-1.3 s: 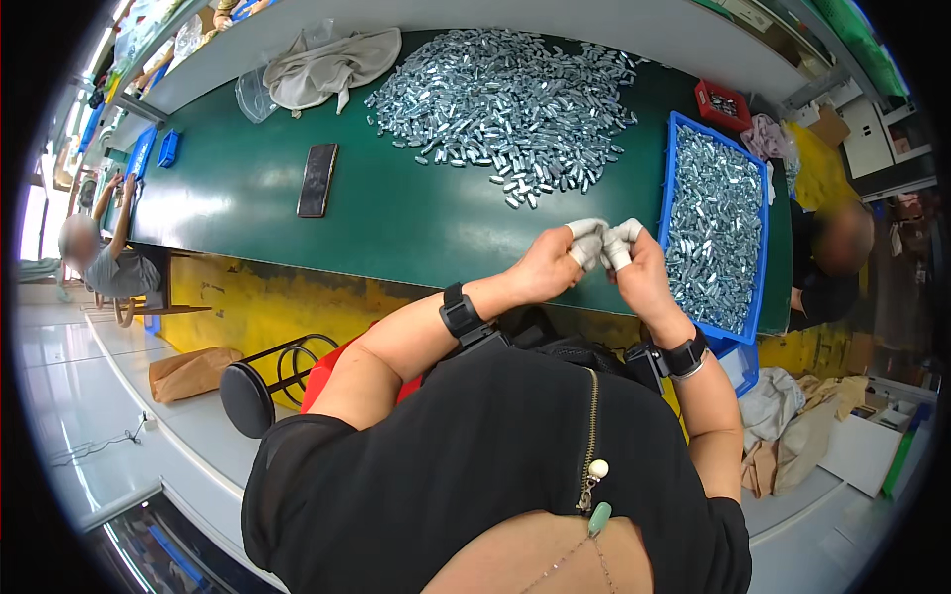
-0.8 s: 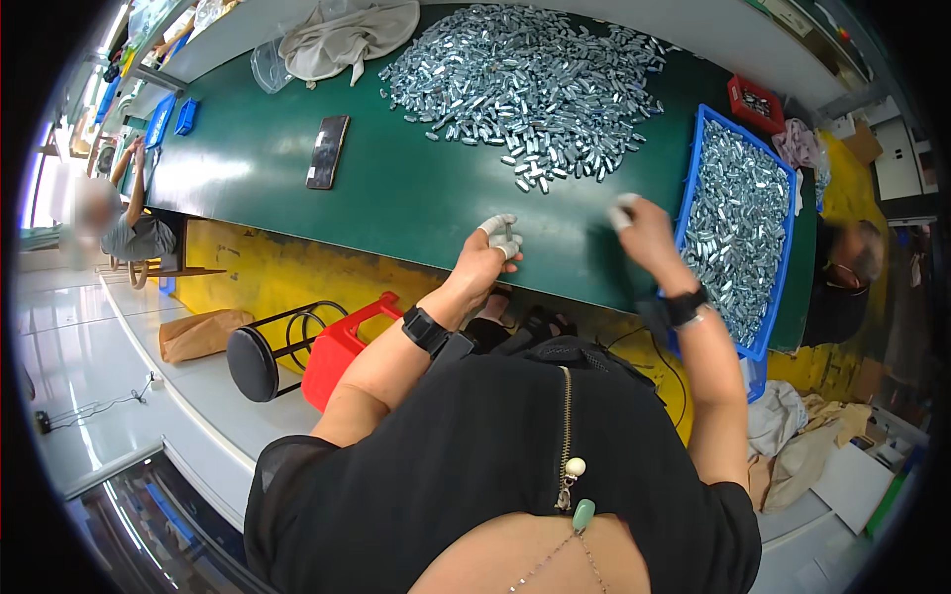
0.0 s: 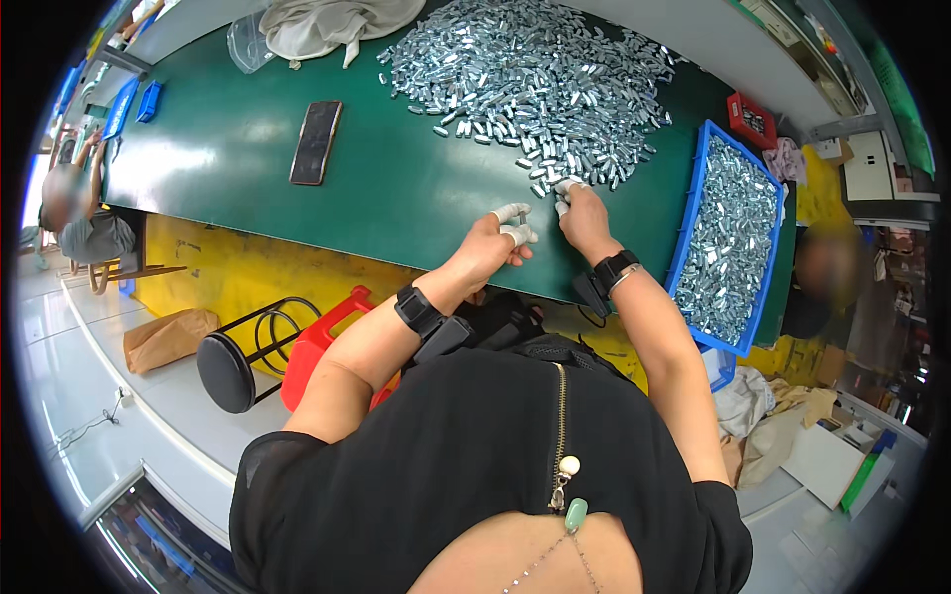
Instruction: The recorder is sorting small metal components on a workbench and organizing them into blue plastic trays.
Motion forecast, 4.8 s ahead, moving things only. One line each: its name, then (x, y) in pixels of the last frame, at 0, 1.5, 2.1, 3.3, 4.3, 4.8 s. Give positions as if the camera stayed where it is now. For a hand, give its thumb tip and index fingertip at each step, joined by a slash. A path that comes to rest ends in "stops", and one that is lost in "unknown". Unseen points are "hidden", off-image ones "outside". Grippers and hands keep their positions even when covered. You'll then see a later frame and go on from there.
round metal ring gauge: hidden (602, 210) hidden (652, 252) (603, 209) (593, 207)
small metal part: (562, 193) (609, 211) (699, 228) hidden hidden hidden
small metal part: hidden hidden hidden (656, 257) (617, 205) (604, 212)
left hand: (529, 225)/(530, 213) (605, 228)/(616, 192) (506, 199)/(506, 191) (654, 269)/(662, 237) (603, 205)/(621, 200) (600, 231)/(613, 193)
right hand: (559, 205)/(561, 191) (614, 207)/(605, 214) (687, 214)/(688, 209) (668, 258)/(666, 250) (616, 218)/(616, 200) (612, 221)/(612, 205)

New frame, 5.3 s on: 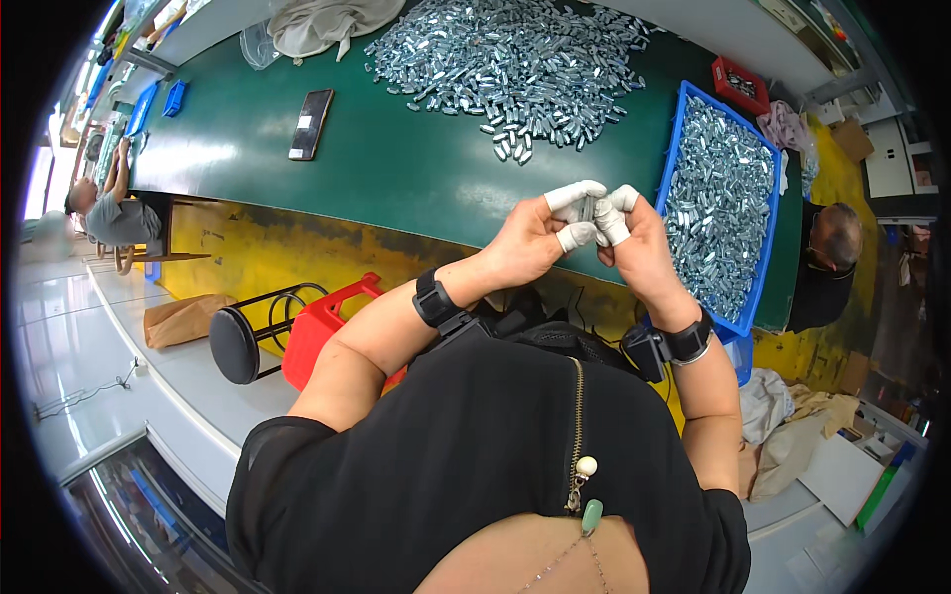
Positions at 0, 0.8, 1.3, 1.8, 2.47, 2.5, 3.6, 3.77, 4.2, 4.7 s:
round metal ring gauge: (587, 209) (440, 158) (529, 170) (612, 219) (524, 151) (522, 148) hidden hidden hidden (552, 177)
small metal part: hidden (541, 170) (542, 180) (612, 222) (553, 165) (549, 163) (671, 197) (684, 202) hidden hidden
small metal part: hidden hidden hidden hidden hidden hidden hidden (510, 165) (508, 166) (561, 175)
left hand: (593, 231)/(605, 194) (457, 168)/(464, 159) (532, 173)/(557, 175) (611, 239)/(617, 194) (543, 179)/(553, 134) (541, 178)/(553, 137) (538, 165)/(549, 172) (484, 161)/(487, 156) (472, 179)/(480, 175) (542, 169)/(564, 184)
right hand: (596, 216)/(594, 210) (536, 171)/(547, 167) (555, 176)/(556, 166) (623, 222)/(621, 216) (559, 167)/(556, 171) (554, 164)/(552, 165) (678, 210)/(682, 209) (679, 187)/(683, 180) (517, 177)/(521, 169) (569, 183)/(569, 171)

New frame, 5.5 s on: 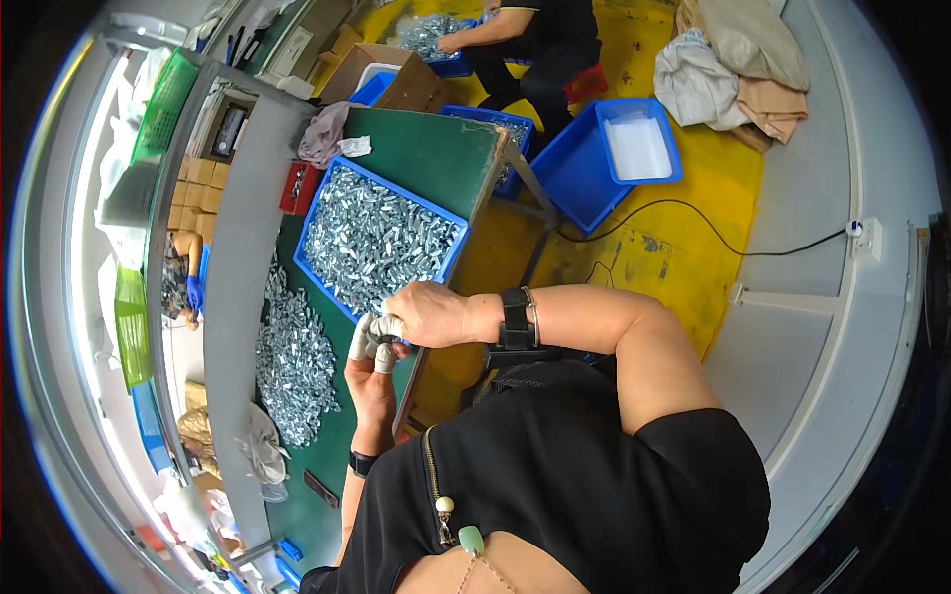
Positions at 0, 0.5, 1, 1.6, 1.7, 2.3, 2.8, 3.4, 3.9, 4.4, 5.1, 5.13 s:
blue plastic tray: (379, 241) (379, 241) (379, 241) (402, 238) (407, 237) (455, 230) (457, 250) (482, 250) (502, 227) (497, 174) (489, 136) (489, 136)
round metal ring gauge: (403, 340) (394, 328) (365, 389) (341, 444) (338, 452) stops
small metal part: (335, 376) (368, 332) hidden hidden hidden hidden hidden hidden hidden hidden hidden hidden
left hand: (387, 346)/(374, 314) (370, 344)/(373, 326) (370, 394)/(357, 387) (362, 366)/(336, 357) (365, 355)/(341, 346) (339, 265)/(333, 270) (339, 255)/(348, 265) (361, 292)/(374, 298) (363, 268)/(372, 278) (372, 245)/(378, 256) (353, 288)/(362, 277) (342, 300)/(353, 289)
right hand: (381, 329)/(397, 327) (374, 324)/(377, 322) (440, 296)/(462, 299) (456, 282)/(457, 286) (465, 262)/(466, 266) (504, 154)/(511, 166) (506, 167)/(511, 171) (482, 130)/(489, 135) (500, 132)/(506, 137) (523, 130)/(530, 121) (563, 239)/(561, 229) (560, 246)/(557, 237)

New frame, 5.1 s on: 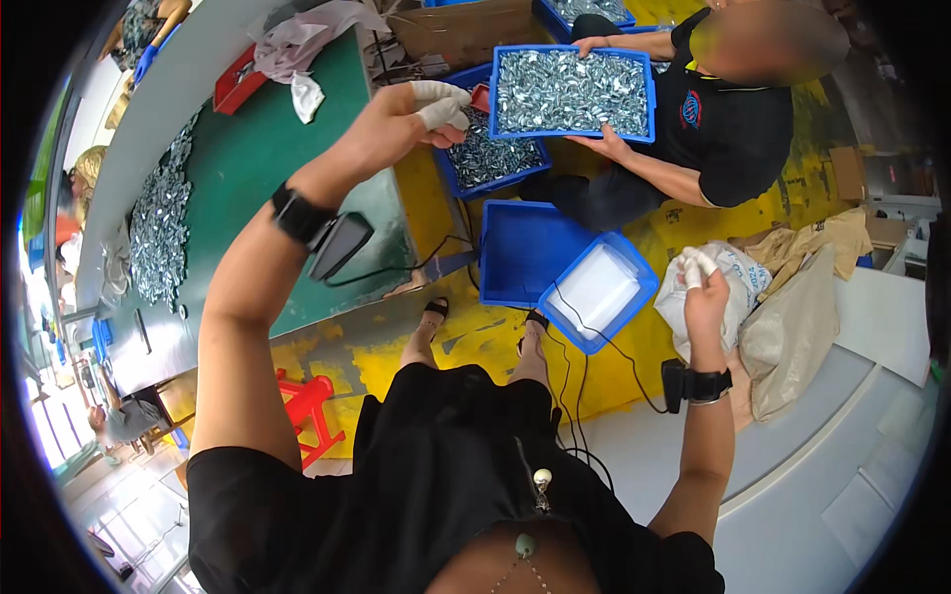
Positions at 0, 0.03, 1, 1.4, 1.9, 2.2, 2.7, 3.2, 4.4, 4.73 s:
blue plastic tray: (572, 94) (572, 94) (572, 94) (572, 94) (572, 94) (572, 94) (495, 42) (353, 144) (323, 176) (207, 177)
right hand: (689, 260)/(687, 249) (682, 263)/(680, 252) (461, 399)/(457, 365) (563, 403)/(562, 371) (556, 245)/(558, 222) (566, 149)/(599, 131) (535, 96)/(532, 111) (421, 230)/(428, 209) (354, 125)/(369, 109) (226, 171)/(227, 145)

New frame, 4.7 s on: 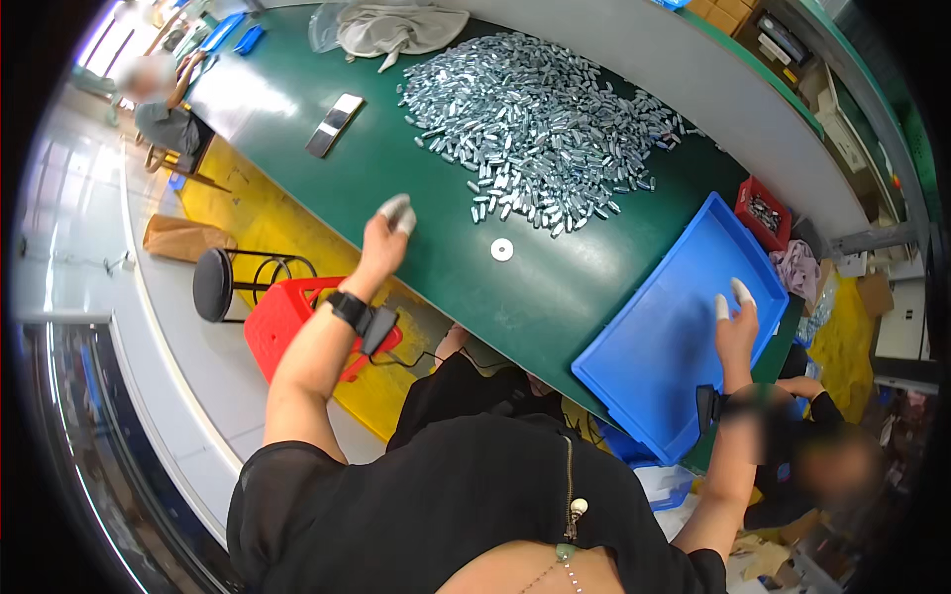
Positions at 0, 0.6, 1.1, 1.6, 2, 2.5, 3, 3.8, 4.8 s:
pile of small metal parts: (532, 128) (524, 134) (519, 147) (518, 165) (521, 153) (535, 141) (536, 161) (542, 153) (540, 149)
left hand: (413, 212)/(407, 195) (434, 80)/(427, 61) (473, 104)/(469, 69) (497, 130)/(498, 92) (492, 138)/(496, 99) (495, 76)/(500, 49) (602, 74)/(601, 58) (606, 84)/(611, 74) (588, 92)/(595, 94)
right hand: (725, 300)/(741, 286) (575, 115)/(587, 99) (519, 92)/(535, 70) (517, 115)/(526, 90) (525, 122)/(526, 102) (646, 108)/(657, 110) (675, 107)/(687, 111) (633, 107)/(637, 100) (623, 111)/(621, 105)

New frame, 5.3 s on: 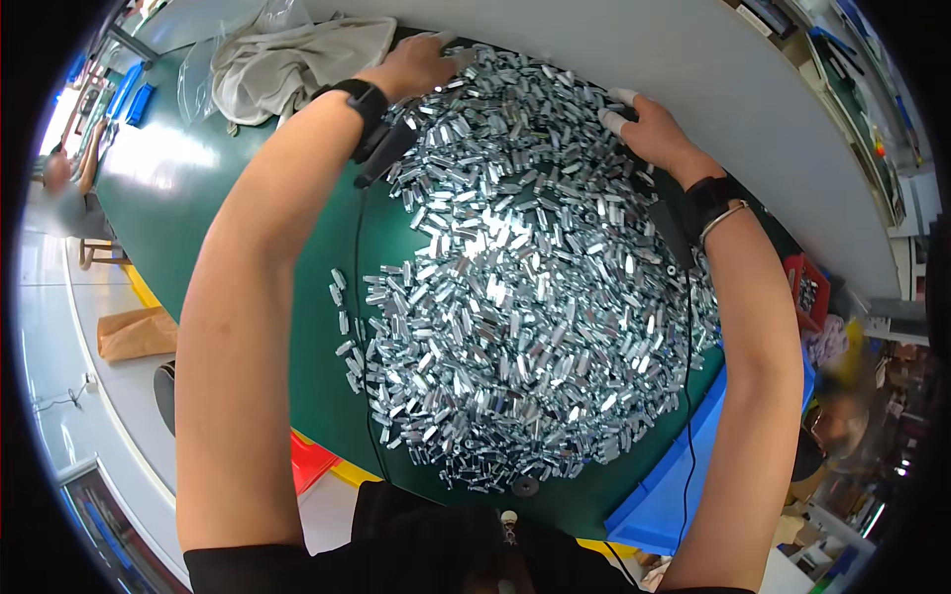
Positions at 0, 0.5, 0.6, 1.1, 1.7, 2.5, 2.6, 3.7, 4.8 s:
pile of small metal parts: (528, 290) (526, 293) (522, 295) (521, 304) (524, 321) (509, 294) (507, 293) (536, 303) (558, 302)
left hand: (464, 58)/(456, 35) (534, 91)/(531, 65) (540, 113)/(544, 86) (527, 115)/(524, 84) (569, 98)/(561, 71) (421, 85)/(425, 55) (417, 88)/(424, 57) (600, 155)/(612, 127) (647, 142)/(656, 112)
right hand: (604, 116)/(611, 92) (579, 128)/(584, 93) (579, 142)/(578, 104) (602, 183)/(584, 150) (579, 113)/(585, 84) (704, 18)/outside (700, 14)/outside (677, 26)/outside (780, 89)/(799, 88)

